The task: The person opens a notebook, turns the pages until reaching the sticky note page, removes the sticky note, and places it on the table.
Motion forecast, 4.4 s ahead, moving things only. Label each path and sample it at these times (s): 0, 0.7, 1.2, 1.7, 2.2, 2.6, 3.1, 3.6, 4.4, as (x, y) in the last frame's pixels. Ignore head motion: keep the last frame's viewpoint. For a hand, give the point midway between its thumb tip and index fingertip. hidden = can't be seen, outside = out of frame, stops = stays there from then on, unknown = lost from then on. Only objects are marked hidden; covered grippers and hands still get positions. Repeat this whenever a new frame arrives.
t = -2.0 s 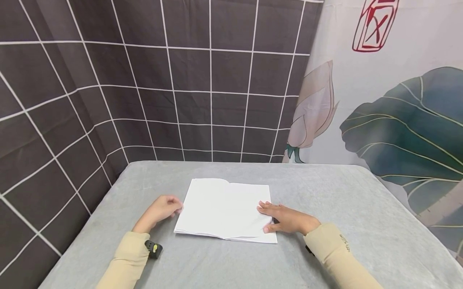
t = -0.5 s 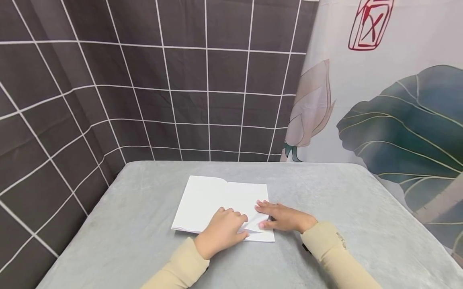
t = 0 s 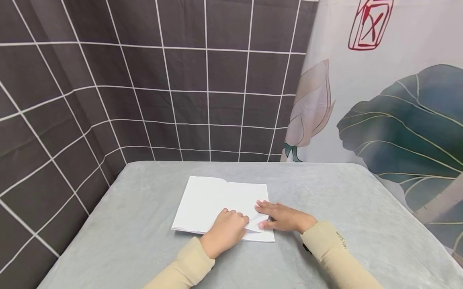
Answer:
left hand: (248, 227) (246, 223) (237, 218) (224, 199) (212, 191) (205, 189) (196, 190) (188, 197) (183, 207)

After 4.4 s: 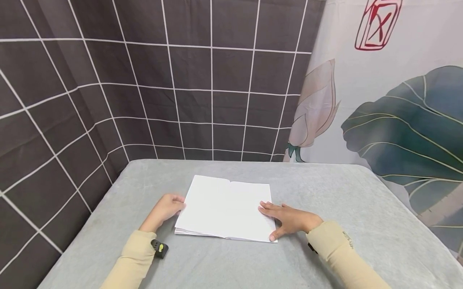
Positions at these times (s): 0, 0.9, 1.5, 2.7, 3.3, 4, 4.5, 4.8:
left hand: (186, 206) (185, 208) (186, 207) (187, 202) (213, 205) (244, 220) (253, 230) (252, 230)

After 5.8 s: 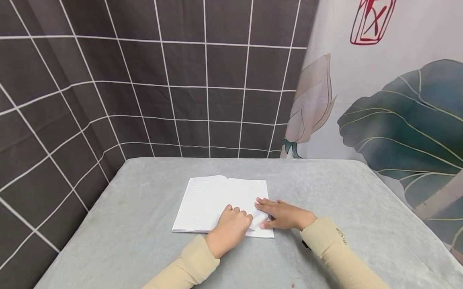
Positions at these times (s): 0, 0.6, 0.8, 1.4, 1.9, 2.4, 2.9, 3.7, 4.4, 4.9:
left hand: (251, 224) (248, 219) (247, 218) (242, 214) (231, 208) (225, 190) (216, 185) (193, 191) (185, 205) (181, 211)
right hand: (261, 217) (262, 215) (263, 212) (268, 206) (266, 209) unknown

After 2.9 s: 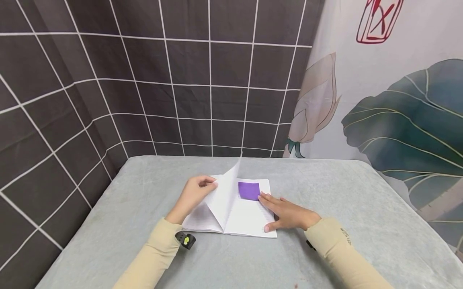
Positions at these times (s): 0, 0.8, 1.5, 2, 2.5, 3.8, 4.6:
left hand: (219, 184) (196, 190) (188, 205) (184, 210) stops

